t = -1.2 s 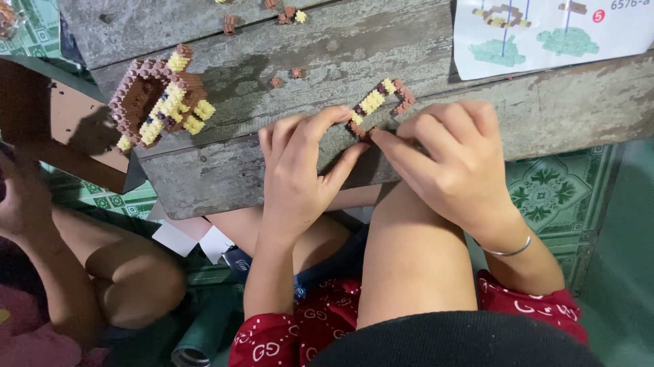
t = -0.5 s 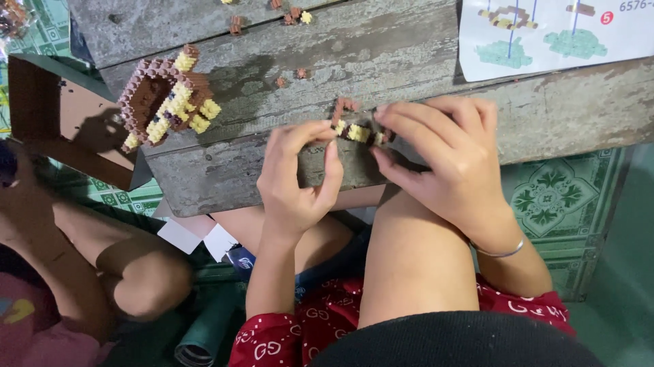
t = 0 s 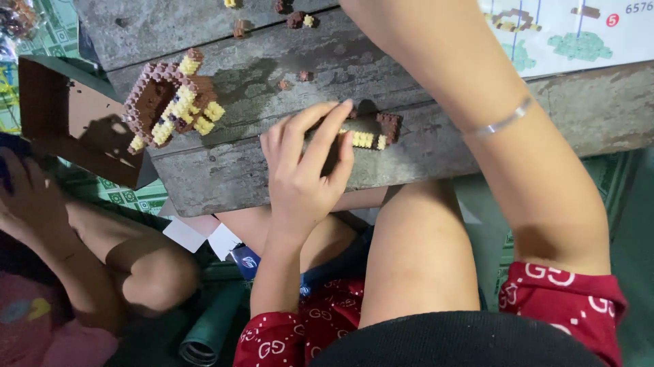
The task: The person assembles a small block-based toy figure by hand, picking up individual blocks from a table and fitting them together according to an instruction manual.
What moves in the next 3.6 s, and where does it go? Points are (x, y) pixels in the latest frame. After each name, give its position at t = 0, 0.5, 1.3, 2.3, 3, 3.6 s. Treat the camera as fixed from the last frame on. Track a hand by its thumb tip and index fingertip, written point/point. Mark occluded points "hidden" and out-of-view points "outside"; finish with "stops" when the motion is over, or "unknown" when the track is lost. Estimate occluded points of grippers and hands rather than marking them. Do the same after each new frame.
small brown block piece: hidden (387, 26) (397, 100) (387, 114) stops
left hand: (344, 129)/(348, 106) (353, 130)/(349, 112) (379, 146)/(373, 111) stops

